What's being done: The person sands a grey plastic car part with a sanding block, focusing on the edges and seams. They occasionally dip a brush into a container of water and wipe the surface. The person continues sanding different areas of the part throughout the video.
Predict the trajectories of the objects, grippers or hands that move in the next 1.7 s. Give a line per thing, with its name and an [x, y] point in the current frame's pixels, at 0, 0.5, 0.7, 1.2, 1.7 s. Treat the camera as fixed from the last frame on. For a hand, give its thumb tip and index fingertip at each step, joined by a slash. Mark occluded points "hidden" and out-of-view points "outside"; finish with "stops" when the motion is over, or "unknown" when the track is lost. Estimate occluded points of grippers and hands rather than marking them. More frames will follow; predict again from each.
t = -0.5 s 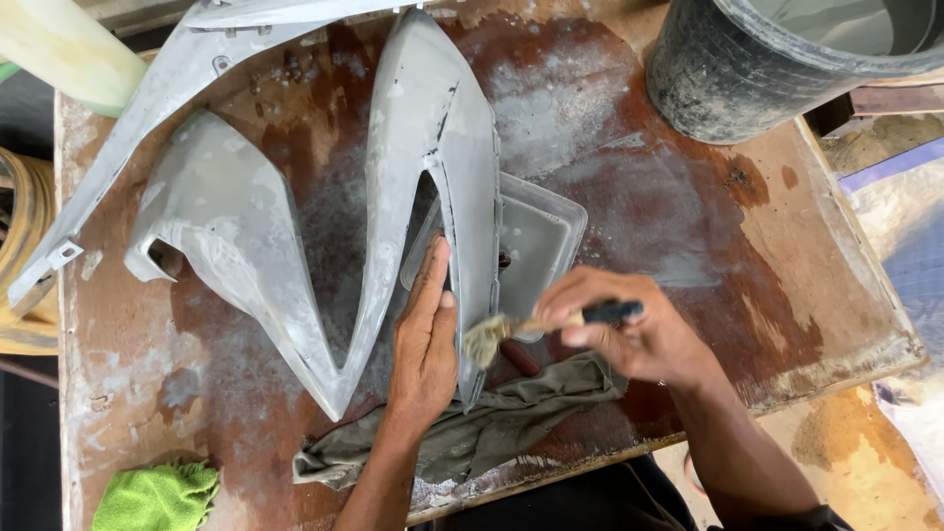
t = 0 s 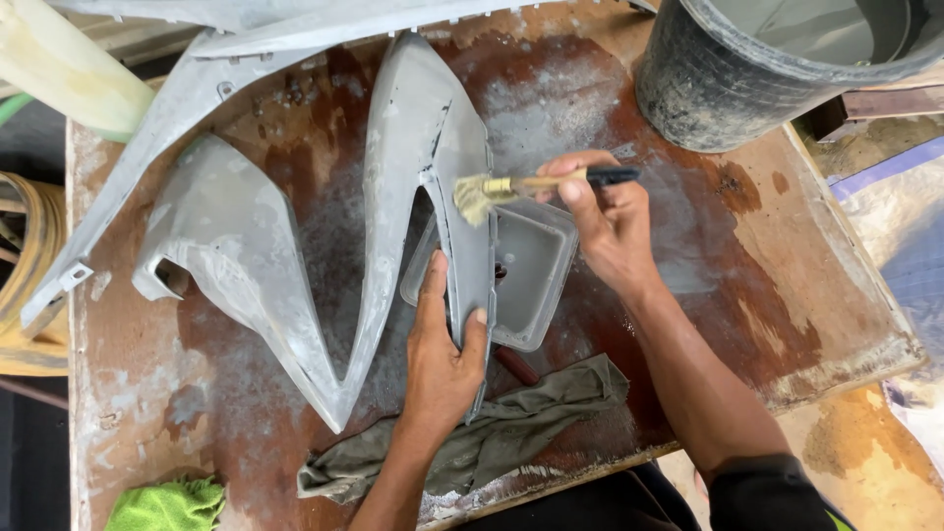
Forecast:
paintbrush with black-tipped wooden handle: [543, 183] [507, 83] [543, 114] [549, 195] [546, 211]
right hand: [564, 185]/[550, 182] [517, 89]/[513, 81] [557, 97]/[551, 98] [552, 184]/[571, 157] [573, 221]/[607, 184]

